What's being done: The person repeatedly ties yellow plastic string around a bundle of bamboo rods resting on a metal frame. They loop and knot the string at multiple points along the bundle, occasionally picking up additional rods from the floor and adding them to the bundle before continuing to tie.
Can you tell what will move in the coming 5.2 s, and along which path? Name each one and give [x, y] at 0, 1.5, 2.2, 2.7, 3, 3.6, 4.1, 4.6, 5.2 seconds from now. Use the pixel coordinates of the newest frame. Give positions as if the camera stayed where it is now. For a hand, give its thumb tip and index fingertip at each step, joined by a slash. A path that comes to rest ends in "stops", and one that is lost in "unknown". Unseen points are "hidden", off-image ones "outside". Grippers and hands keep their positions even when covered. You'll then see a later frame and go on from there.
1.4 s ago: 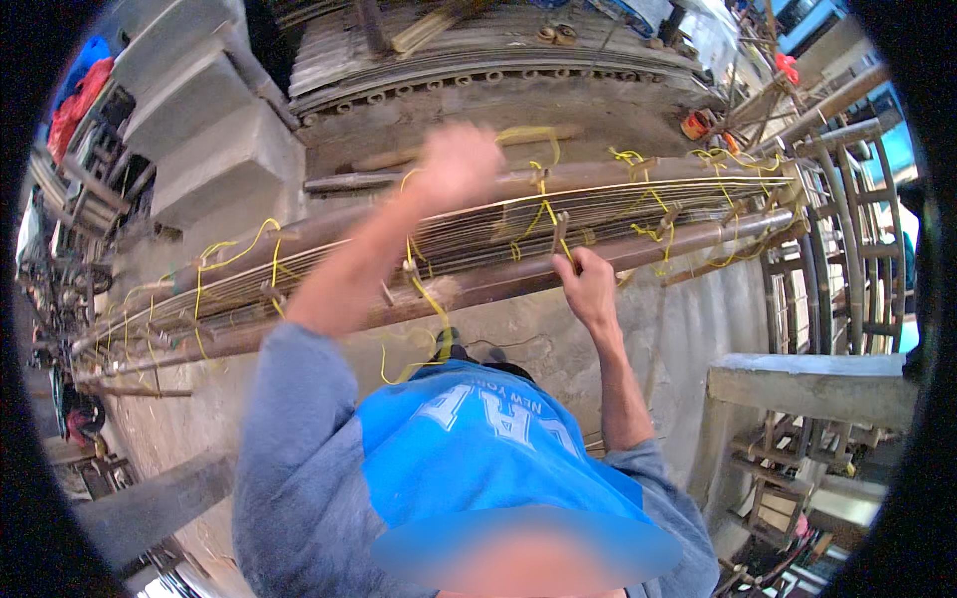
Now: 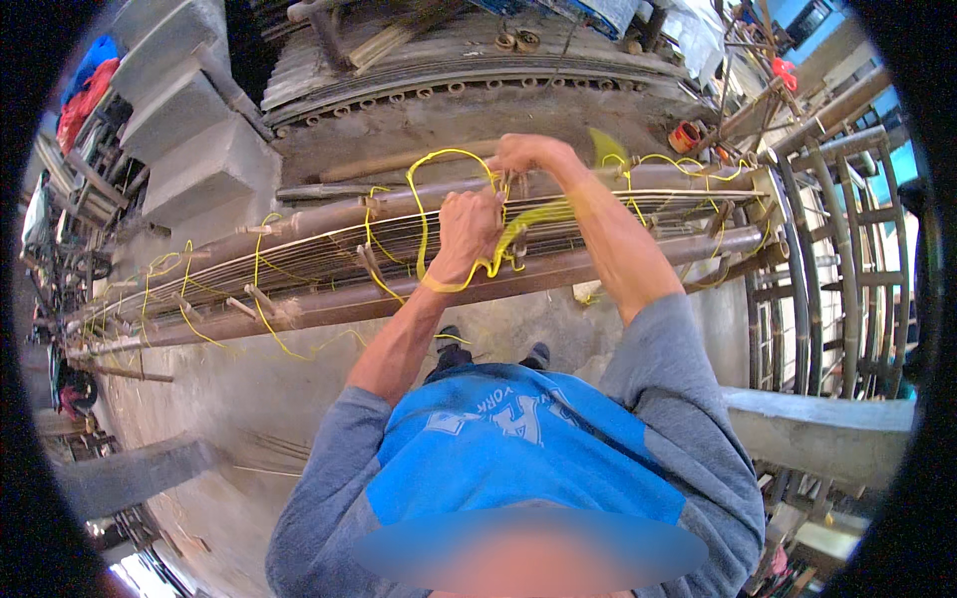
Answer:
yellow plastic string: [715, 187] [715, 187] [715, 187] [688, 185] [665, 192] [693, 184] [663, 205] [715, 204] [709, 209]
yellow plastic string: [631, 187] [609, 158] [641, 212] stops
yellow plastic string: [486, 224] [541, 243] stops
left hand: [494, 198]/[481, 211] [588, 184]/[580, 193] [637, 121]/[618, 120] [678, 196]/[665, 200] [672, 189]/[664, 193] [674, 197]/[666, 195] [625, 134]/[626, 142] outside [785, 266]/[785, 256]
right hand: [463, 95]/[461, 105] [607, 118]/[604, 134] [718, 238]/[719, 233] [694, 134]/[687, 150] [748, 122]/[738, 116] [702, 129]/[697, 142] [789, 243]/[772, 237] [809, 364]/[805, 362] [786, 271]/[778, 252]

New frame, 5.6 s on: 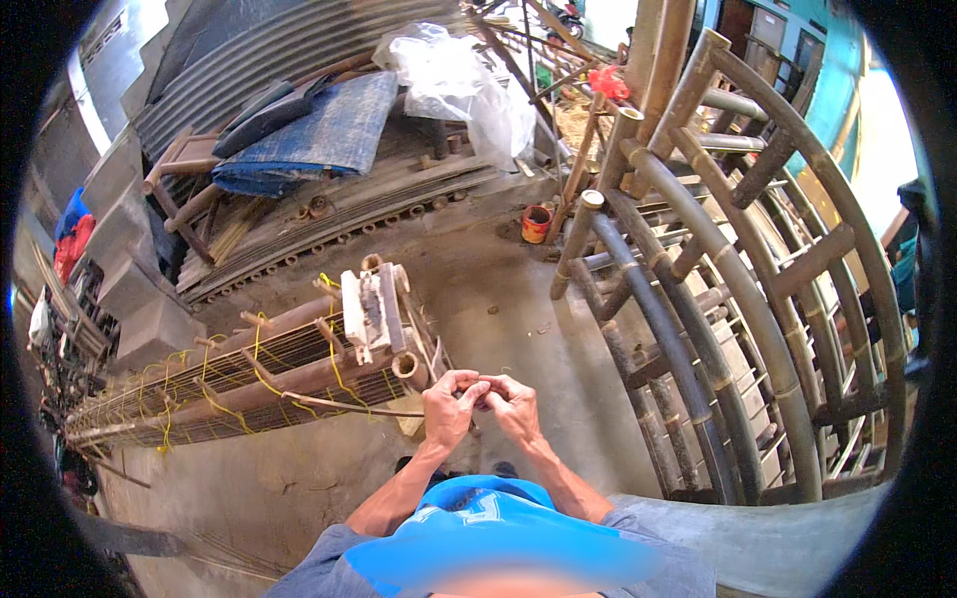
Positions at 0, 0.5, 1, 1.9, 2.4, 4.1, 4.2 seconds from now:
yellow plastic string: [332, 332] [332, 332] [332, 332] [319, 306] [338, 326] hidden hidden
left hand: [482, 382]/[473, 372] [473, 389]/[465, 384] [304, 308]/[302, 301] [350, 315]/[350, 329] [341, 238]/[346, 255] [348, 575]/[351, 576] [332, 577]/[337, 578]
right hand: [487, 391]/[480, 381] [499, 380]/[497, 383] [368, 379]/[382, 371] [307, 232]/[307, 240] [352, 429]/[359, 426] [167, 361]/[153, 340] [173, 356]/[160, 336]

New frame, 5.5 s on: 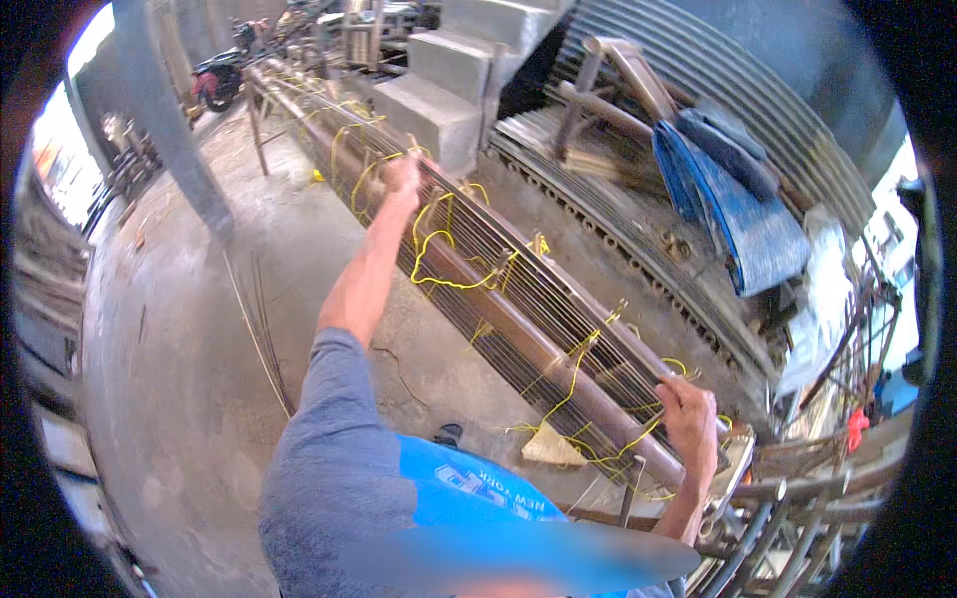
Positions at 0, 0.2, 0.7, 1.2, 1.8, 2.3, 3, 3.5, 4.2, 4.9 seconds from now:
long thin bamboo strip: [516, 254] [492, 211] [559, 259] [580, 301] [558, 288] [566, 291] [566, 291] [573, 301] [582, 307] [524, 272]
yellow plastic string: hidden hidden hidden [712, 469] [712, 469] [712, 469] [712, 469] [712, 469] [712, 469] [727, 421]
yellow plastic string: [650, 419] [650, 419] [650, 419] [650, 419] [650, 419] [650, 419] [650, 419] [671, 421] [657, 408] [670, 403]
yellow plastic string: [576, 374] [576, 374] [576, 374] [576, 374] [601, 319] [591, 343] [603, 336] stops
left hand: [418, 158]/[425, 161] [419, 136]/[425, 140] [490, 161]/[472, 167] [588, 319]/[586, 315] [601, 330]/[590, 330] [638, 303]/[628, 315] [662, 340]/[659, 334] [655, 394]/[659, 391] [692, 362]/[680, 355] [708, 435]/[694, 432]
right hand: [662, 390]/[664, 386] [656, 384]/[659, 374] [674, 374]/[683, 378] [690, 427]/[700, 428] [629, 258]/[626, 278] [525, 374]/[528, 375] [615, 569]/[627, 551] [699, 380]/[689, 395] [597, 451]/[598, 448] [732, 380]/[725, 394]

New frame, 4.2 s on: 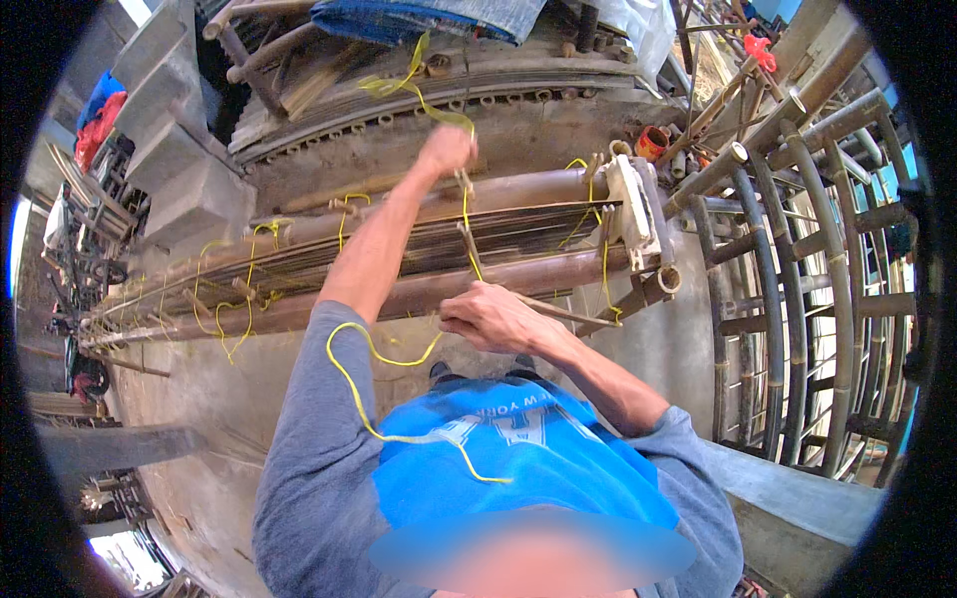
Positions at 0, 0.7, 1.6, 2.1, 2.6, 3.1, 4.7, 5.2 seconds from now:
long thin bamboo strip: [307, 251] [295, 251] [295, 244] [295, 244] [307, 239] [285, 237] [259, 257] [235, 266]
yellow plastic string: [601, 239] [564, 172] [602, 203] [345, 234] hidden hidden hidden hidden
yellow plastic string: [250, 277] [250, 277] [250, 277] [250, 277] [176, 272] [272, 231] [228, 270] [228, 270]
yellow plastic string: [198, 294] [198, 294] [198, 294] [198, 294] [198, 294] [198, 294] [163, 266] [195, 274]
left hand: [483, 154]/[469, 158] [577, 193]/[562, 202] [314, 27]/[323, 28] [174, 209]/[182, 211] [288, 260]/[287, 247] [284, 241]/[288, 251] [216, 262]/[223, 267] [166, 151]/[169, 147]
right hand: [465, 325]/[463, 322] [538, 127]/[550, 142] [410, 409]/[409, 399] [229, 349]/[237, 340] [114, 208]/[139, 197] [222, 179]/[242, 177] [177, 277]/[181, 279] [242, 361]/[245, 358]

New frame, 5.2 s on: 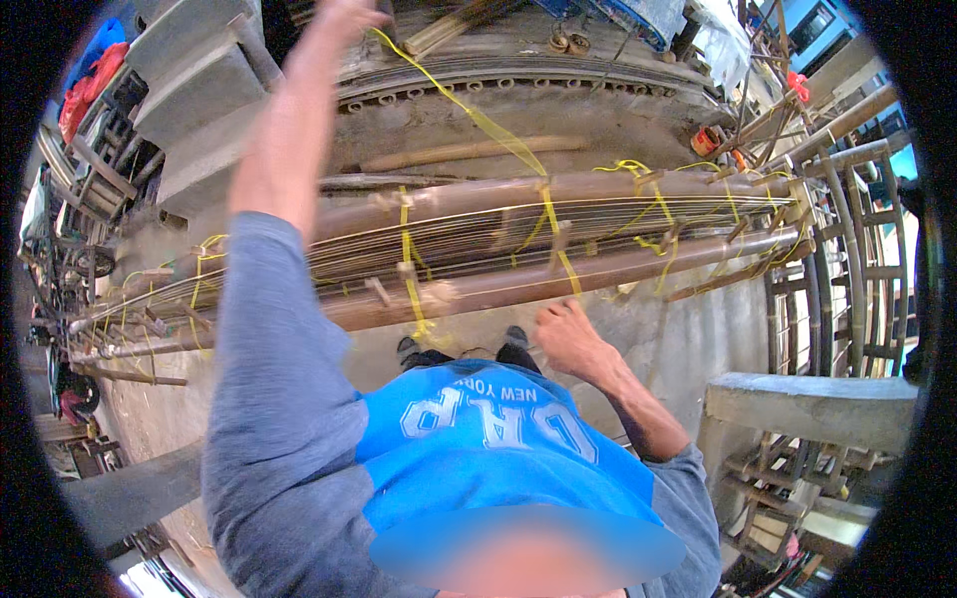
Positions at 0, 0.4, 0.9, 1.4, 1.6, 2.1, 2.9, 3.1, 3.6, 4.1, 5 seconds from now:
long thin bamboo strip: [516, 206] [471, 217] [475, 215] [475, 215] [475, 215] [432, 213] [325, 244] [329, 245] [337, 240] [359, 233] [220, 274]
yellow plastic string: [547, 202] [552, 224] [552, 224] [552, 224] [552, 224] hidden hidden hidden hidden hidden hidden
yellow plastic string: [408, 262] [387, 272] [390, 190] [401, 250] [401, 250] [401, 250] [401, 250] [401, 250] [401, 250] [401, 250] hidden
yellow plastic string: [275, 284] [275, 284] [275, 284] [275, 284] [275, 272] [207, 207] [278, 277] stops
yellow plastic string: [197, 292] [197, 292] [197, 292] [197, 292] [197, 292] [197, 292] [197, 292] [185, 313] [162, 261] [266, 286] [176, 294]
yellow plastic string: hidden [147, 318] [147, 318] [147, 318] [147, 318] [147, 318] [147, 318] [147, 318] [147, 318] [147, 318] [123, 259]
left hand: [398, 10]/[392, 9] [422, 231]/[415, 236] [425, 200]/[420, 213] [334, 138]/[323, 145] [305, 269]/[302, 253] [314, 243]/[312, 255] [211, 176]/[211, 179] [228, 281]/[233, 277] [229, 258]/[234, 263] [269, 202]/[270, 200] [186, 278]/[189, 284]
right hand: [531, 337]/[537, 331] [375, 195]/[399, 204] [383, 329]/[391, 321] [439, 363]/[442, 358] [296, 313]/[315, 314] [230, 189]/[231, 203] [280, 355]/[295, 352] [175, 290]/[192, 305] [181, 323]/[193, 324] [323, 408]/[330, 410] [133, 245]/[142, 254]

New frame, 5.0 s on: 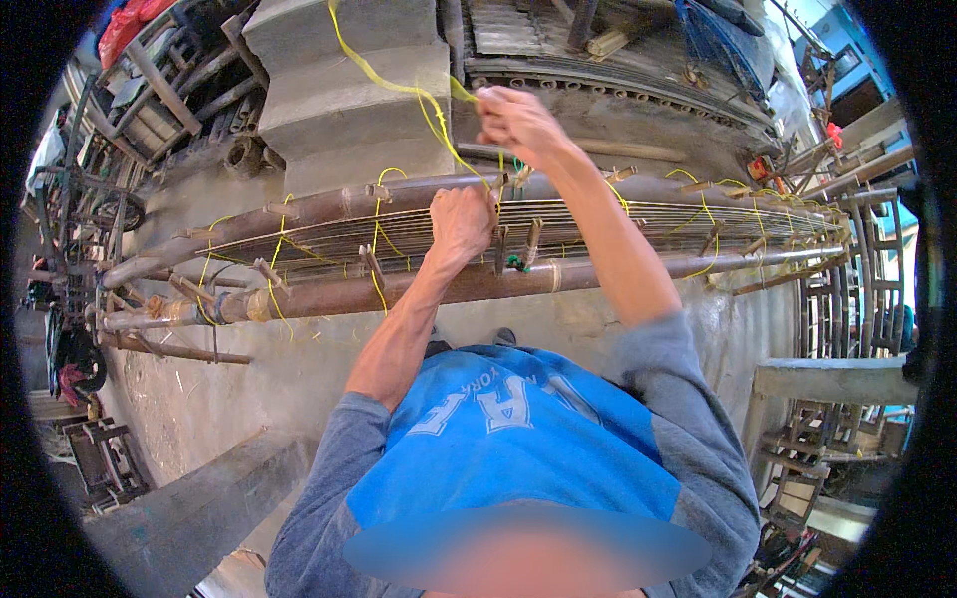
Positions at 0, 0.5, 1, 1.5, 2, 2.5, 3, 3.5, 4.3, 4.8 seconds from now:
long thin bamboo strip: [673, 206] [689, 202] [689, 202] [689, 202] [689, 202] [690, 200] [682, 203] [682, 203] [672, 200] [646, 198]
yellow plastic string: [616, 194] [616, 194] [628, 217] [617, 212] [619, 224] [619, 224] [619, 224] [619, 224] hidden hidden
yellow plastic string: [449, 135] [498, 209] [476, 246] stops
yellow plastic string: [377, 239] [377, 239] [377, 239] [377, 239] [377, 239] [323, 171] [379, 224] [354, 255] stops
yellow plastic string: [277, 262] [277, 262] [277, 262] [277, 262] [277, 262] [277, 262] [277, 262] [277, 262] [277, 215] [279, 238]
left hand: [495, 202]/[478, 211] [502, 154]/[483, 159] [614, 162]/[616, 170] [599, 143]/[583, 131] [352, 208]/[348, 200] [402, 203]/[399, 205] [401, 132]/[401, 148] [291, 218]/[286, 217] [310, 212]/[308, 219] [301, 151]/[308, 162]
right hand: [470, 123]/[470, 143] [468, 318]/[471, 311] [599, 260]/[604, 270] [609, 264]/[622, 252] [400, 372]/[406, 371] [368, 129]/[387, 135] [366, 337]/[368, 333] [304, 370]/[327, 347] [288, 157]/[305, 171] [284, 332]/[288, 331]

